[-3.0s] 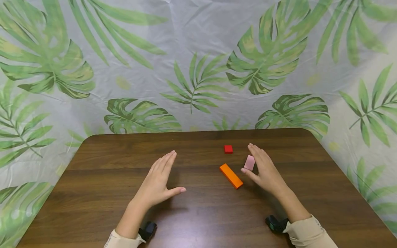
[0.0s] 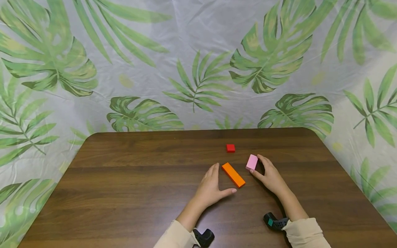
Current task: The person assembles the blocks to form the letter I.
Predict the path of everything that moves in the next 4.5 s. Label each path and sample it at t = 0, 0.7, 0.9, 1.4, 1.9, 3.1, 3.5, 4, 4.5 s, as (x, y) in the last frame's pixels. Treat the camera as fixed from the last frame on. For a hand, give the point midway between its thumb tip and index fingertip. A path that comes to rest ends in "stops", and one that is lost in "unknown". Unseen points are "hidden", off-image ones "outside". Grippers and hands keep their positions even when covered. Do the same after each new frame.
long orange block: (233, 175) (233, 175) (233, 175) (235, 175) (235, 175) (235, 176) (233, 178) (224, 178) (217, 178)
left hand: (229, 175) (232, 174) (234, 175) (234, 174) (235, 174) (235, 175) (233, 177) (225, 176) (217, 176)

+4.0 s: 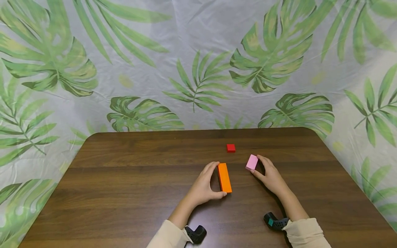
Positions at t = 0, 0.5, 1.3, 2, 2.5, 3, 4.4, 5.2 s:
long orange block: (225, 178) (217, 178) (212, 178) (208, 178) stops

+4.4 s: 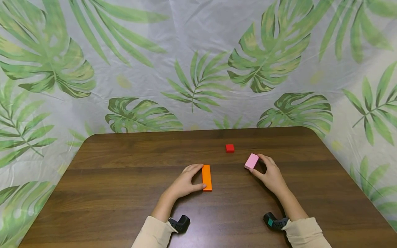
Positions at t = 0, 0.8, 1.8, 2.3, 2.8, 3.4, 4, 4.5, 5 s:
pink block: (251, 161) (250, 160) (243, 163) (237, 167) (232, 171) (223, 179) (217, 188) (214, 195) (212, 201)
right hand: (256, 161) (255, 160) (247, 164) (241, 168) (236, 172) (228, 180) (221, 188) (217, 194) (216, 199)

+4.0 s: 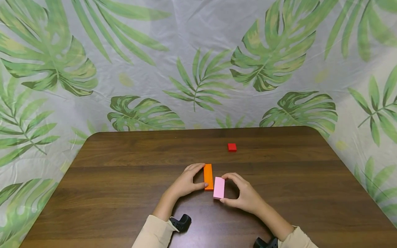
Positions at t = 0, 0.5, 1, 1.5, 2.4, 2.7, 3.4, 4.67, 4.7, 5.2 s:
pink block: (219, 188) (215, 195) (213, 200) (213, 204) (212, 203) stops
right hand: (223, 188) (219, 194) (217, 199) (216, 202) (215, 205) (215, 204) (214, 203) (214, 199) (214, 199) (214, 195)

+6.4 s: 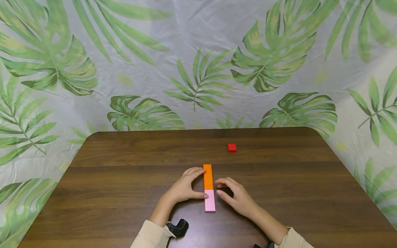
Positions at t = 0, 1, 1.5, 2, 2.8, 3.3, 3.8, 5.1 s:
small red block: (232, 147) (232, 147) (232, 147) (232, 147) (232, 147) (229, 150) (228, 151) (220, 153)
right hand: (219, 186) (223, 164) (229, 154) (233, 148) (233, 148) (232, 150) (231, 151) (224, 153)

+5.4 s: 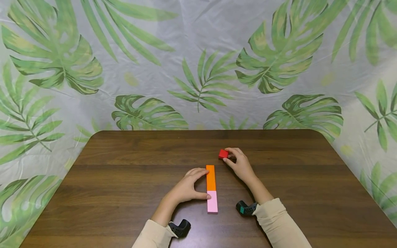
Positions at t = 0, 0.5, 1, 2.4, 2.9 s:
small red block: (223, 154) (222, 155) (218, 155) (209, 156) (209, 156)
right hand: (226, 154) (224, 154) (221, 154) (213, 155) (212, 154)

